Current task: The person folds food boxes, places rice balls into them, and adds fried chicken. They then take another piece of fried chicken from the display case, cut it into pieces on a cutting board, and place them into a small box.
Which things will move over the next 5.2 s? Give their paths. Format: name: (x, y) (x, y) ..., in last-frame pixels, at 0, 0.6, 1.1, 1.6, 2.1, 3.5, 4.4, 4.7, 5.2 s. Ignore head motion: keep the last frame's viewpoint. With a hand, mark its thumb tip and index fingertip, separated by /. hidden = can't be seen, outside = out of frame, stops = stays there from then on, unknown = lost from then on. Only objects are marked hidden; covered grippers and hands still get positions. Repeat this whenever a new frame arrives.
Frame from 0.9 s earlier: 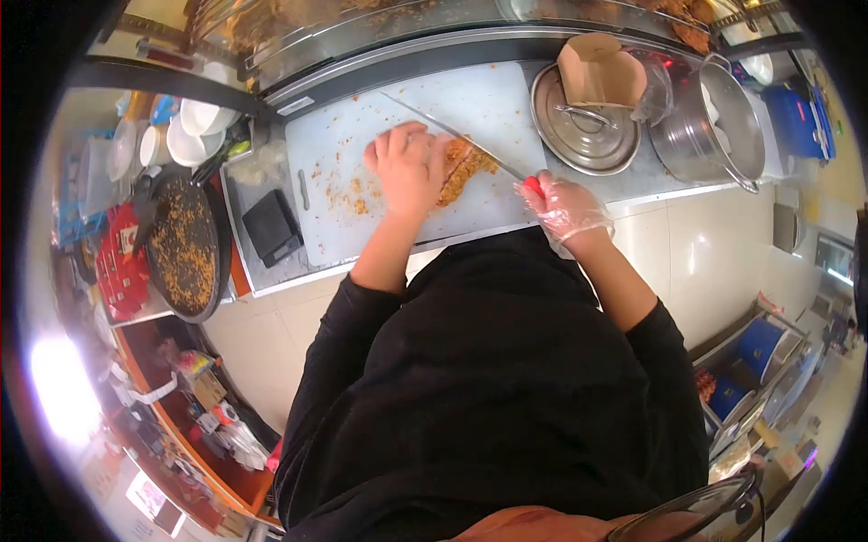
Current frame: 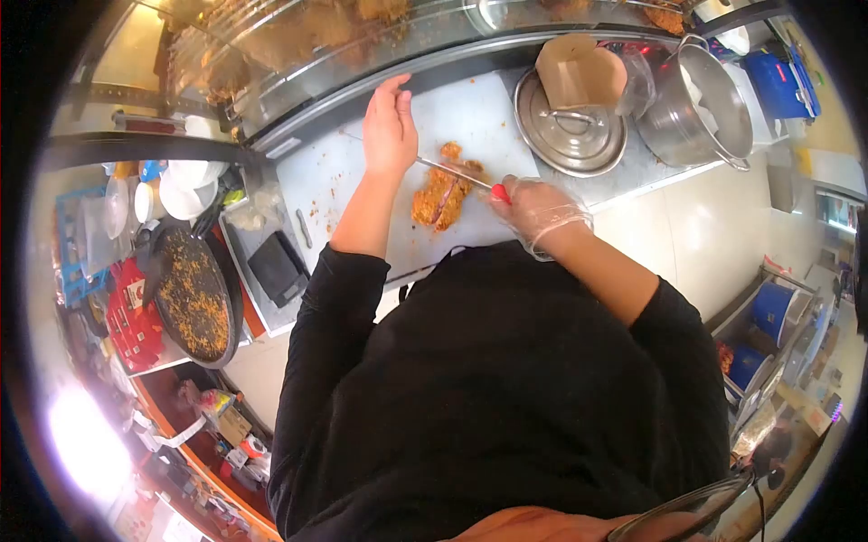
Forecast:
red-handled knife: (442, 167) (435, 181) (427, 193) (417, 207) (422, 215) (387, 119) stops
fried chicken piece: (445, 188) (445, 188) (445, 188) (445, 188) (445, 188) (439, 180) (591, 59) (614, 68) (661, 90)
left hand: (410, 96)/(406, 80) (398, 120)/(393, 104) (381, 140)/(377, 127) (357, 161)/(353, 148) (359, 180)/(353, 165) (326, 308)/(303, 304) (344, 297)/(318, 291) (497, 252)/(442, 232) (618, 144)/(568, 112)
right hand: (490, 199)/(513, 196) (475, 212)/(498, 208) (466, 221)/(490, 218) (453, 229)/(474, 224) (460, 237)/(482, 224) (433, 201)/(431, 170) (602, 27)/(594, 23) (584, 79)/(584, 55) (607, 137)/(603, 102)

